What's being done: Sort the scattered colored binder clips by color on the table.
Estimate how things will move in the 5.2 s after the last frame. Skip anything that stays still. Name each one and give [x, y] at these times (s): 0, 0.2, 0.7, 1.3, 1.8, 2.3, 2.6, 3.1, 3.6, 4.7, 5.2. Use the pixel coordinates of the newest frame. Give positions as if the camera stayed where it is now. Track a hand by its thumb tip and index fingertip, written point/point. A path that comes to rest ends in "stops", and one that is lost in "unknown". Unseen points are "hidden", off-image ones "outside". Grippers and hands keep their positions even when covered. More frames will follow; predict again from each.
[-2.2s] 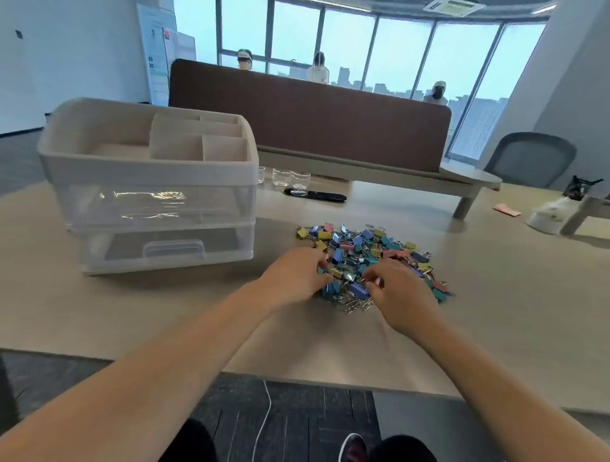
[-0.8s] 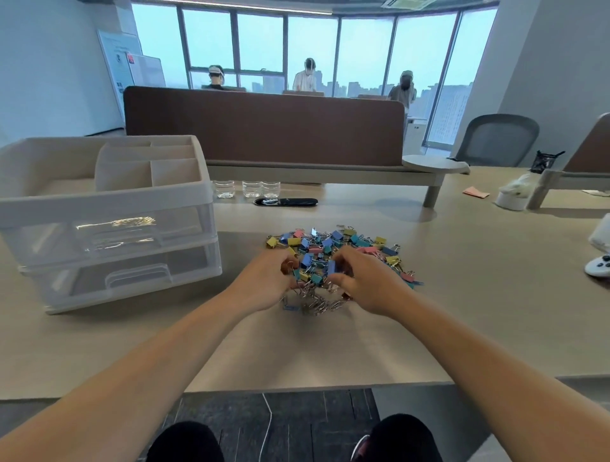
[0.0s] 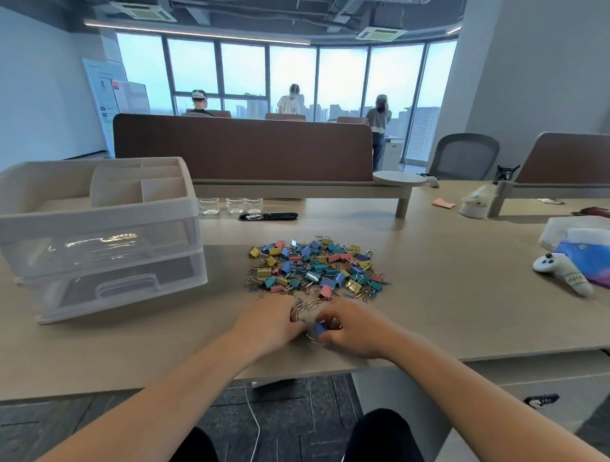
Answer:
large pink binder clip: [326, 291] [326, 291] [326, 289] [303, 283] [301, 279] [328, 303] [332, 316] [333, 324] stops
large blue binder clip: hidden hidden [337, 279] [324, 283] [332, 276] [370, 310] [377, 317] [380, 322] stops
large blue binder clip: hidden hidden hidden hidden hidden [343, 277] [343, 277] [340, 275] [342, 271] [394, 296] [398, 315]
large yellow binder clip: hidden hidden hidden hidden hidden [356, 285] [356, 285] [356, 285] [355, 283] [414, 310] [418, 335]
left hand: [310, 320]/[293, 320] [315, 298]/[301, 300] [327, 293]/[325, 289] [308, 291]/[308, 277] [307, 281]/[306, 269] [332, 303]/[332, 305] [348, 319]/[335, 320] [334, 281]/[337, 271] [340, 275]/[343, 264] [404, 301]/[397, 294] [381, 292]/[381, 293]
right hand: [315, 334]/[313, 321] [335, 310]/[329, 299] [342, 282]/[329, 269] [330, 282]/[310, 273] [330, 280]/[328, 271] [361, 313]/[364, 312] [368, 321]/[365, 312] [358, 278]/[358, 270] [356, 269]/[357, 273] [412, 296]/[409, 301] [405, 286]/[400, 289]

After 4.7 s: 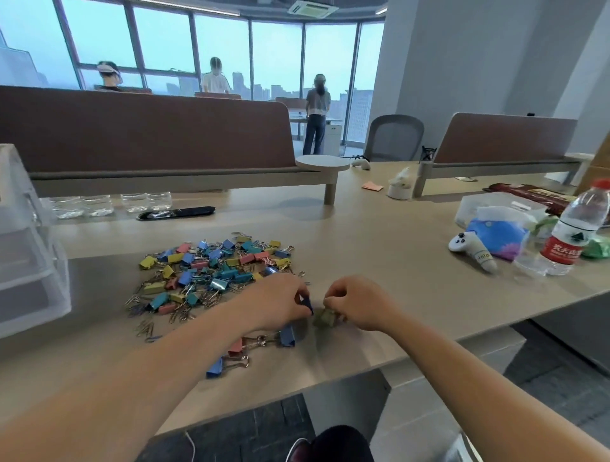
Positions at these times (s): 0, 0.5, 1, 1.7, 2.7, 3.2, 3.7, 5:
large blue binder clip: [305, 302] [311, 324] stops
large yellow binder clip: [326, 316] [330, 345] stops
small teal binder clip: hidden hidden [272, 276] [267, 272] [300, 287] [317, 312] stops
small teal binder clip: hidden hidden hidden [289, 277] [325, 297] [331, 308] stops
left hand: [315, 307]/[310, 298] [292, 298]/[294, 298] [263, 281]/[284, 270] [266, 272]/[269, 265] [298, 287]/[298, 282] [296, 287]/[296, 288] [265, 273]/[269, 259] [262, 274]/[261, 268]
right hand: [325, 299]/[323, 305] [320, 287]/[315, 290] [295, 287]/[278, 272] [284, 282]/[286, 269] [329, 295]/[325, 291] [322, 284]/[317, 281] [286, 280]/[280, 272] [273, 273]/[273, 263]

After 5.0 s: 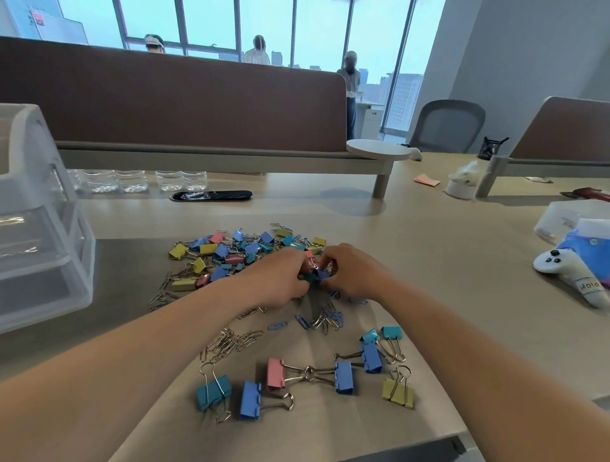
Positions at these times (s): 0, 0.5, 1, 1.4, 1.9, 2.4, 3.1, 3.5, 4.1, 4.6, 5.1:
small blue binder clip: [322, 275] [356, 261] [410, 306] [423, 322] hidden hidden hidden hidden hidden [397, 320] [397, 320]
small pink binder clip: [309, 257] hidden hidden hidden hidden hidden hidden hidden hidden [419, 326] [419, 326]
left hand: [308, 281]/[307, 274] [331, 268]/[322, 261] [388, 322]/[375, 310] [403, 321]/[406, 315] [324, 292]/[326, 288] [326, 318]/[319, 308] [318, 304]/[321, 308] [307, 311]/[315, 305] [288, 306]/[291, 308] [264, 302]/[271, 305] [248, 298]/[258, 299]
right hand: [319, 280]/[320, 267] [350, 243]/[348, 251] [391, 308]/[386, 299] [427, 304]/[406, 291] [372, 296]/[364, 286] [348, 306]/[346, 310] [349, 310]/[349, 316] [341, 307]/[347, 316] [341, 310]/[344, 317] [287, 315]/[290, 319] [279, 316]/[273, 310]

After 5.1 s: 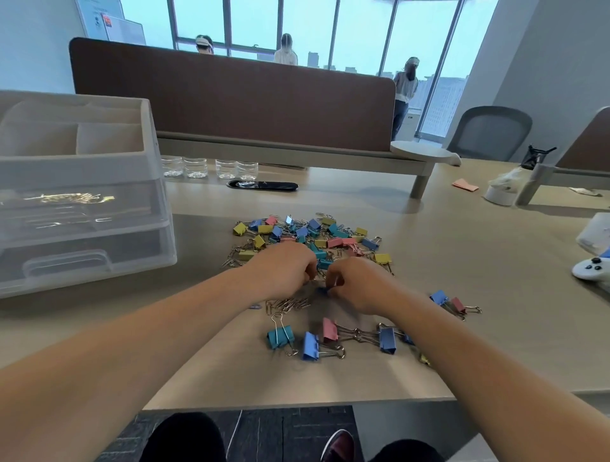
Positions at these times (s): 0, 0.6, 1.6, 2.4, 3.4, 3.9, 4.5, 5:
small yellow binder clip: [382, 258] [382, 258] [369, 247] [366, 255] hidden hidden hidden [457, 292]
left hand: [305, 269]/[313, 272] [327, 256]/[340, 252] [330, 253]/[341, 244] [331, 236]/[338, 224] [433, 289]/[438, 280] [392, 265]/[396, 260] [349, 264]/[360, 257] [331, 255]/[340, 254]
right hand: [329, 288]/[324, 283] [379, 260]/[378, 251] [375, 244]/[363, 244] [350, 257]/[354, 259] [462, 279]/[449, 276] [429, 264]/[416, 262] [381, 273]/[373, 270] [363, 267]/[364, 270]

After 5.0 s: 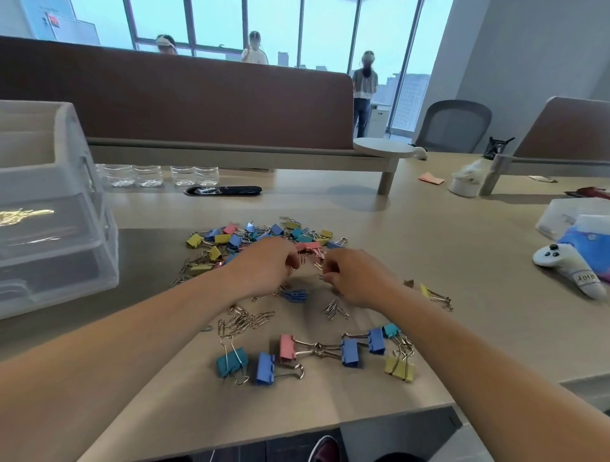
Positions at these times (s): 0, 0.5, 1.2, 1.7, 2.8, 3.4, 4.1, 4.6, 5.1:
teal binder clip: hidden hidden hidden hidden [208, 277] [182, 271] [119, 349] [134, 359] [136, 360]
yellow and teal binder clip pair: hidden hidden hidden hidden [244, 264] [226, 269] [162, 355] [183, 367] [187, 365]
left hand: [290, 263]/[300, 261] [229, 273]/[242, 273] [199, 288]/[210, 272] [205, 284]/[214, 271] [217, 289]/[211, 278] [195, 281]/[190, 274] [138, 366]/[138, 338] [142, 382]/[147, 328] [149, 302]/[156, 303]
right hand: [325, 273]/[326, 277] [280, 286]/[279, 289] [239, 291]/[232, 280] [231, 277]/[223, 263] [234, 269]/[236, 260] [215, 279]/[221, 270] [150, 376]/[160, 344] [158, 374]/[168, 339] [186, 304]/[194, 306]

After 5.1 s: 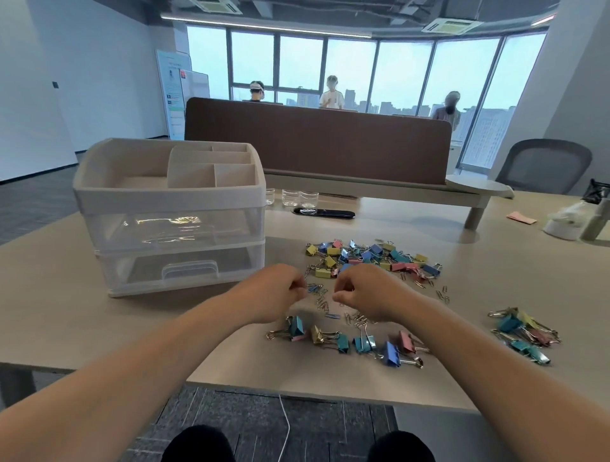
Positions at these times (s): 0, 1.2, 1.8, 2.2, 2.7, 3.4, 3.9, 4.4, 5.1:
yellow binder clip: hidden hidden hidden hidden hidden [355, 270] [356, 270] [378, 253] [486, 279]
blue and teal binder clip bunch: hidden hidden hidden hidden hidden [382, 274] [385, 275] [409, 265] [505, 291]
left hand: [309, 287]/[308, 289] [326, 258]/[321, 255] [333, 255]/[325, 257] [342, 270]/[325, 268] [344, 266]/[336, 259] [359, 279]/[364, 257] [358, 276]/[363, 258] [383, 261]/[376, 256] [488, 287]/[485, 277]
right hand: [330, 293]/[333, 296] [341, 257]/[336, 246] [361, 259]/[356, 255] [337, 272]/[348, 268] [351, 256]/[360, 250] [378, 285]/[368, 270] [378, 288]/[381, 275] [405, 270]/[408, 268] [499, 290]/[501, 285]

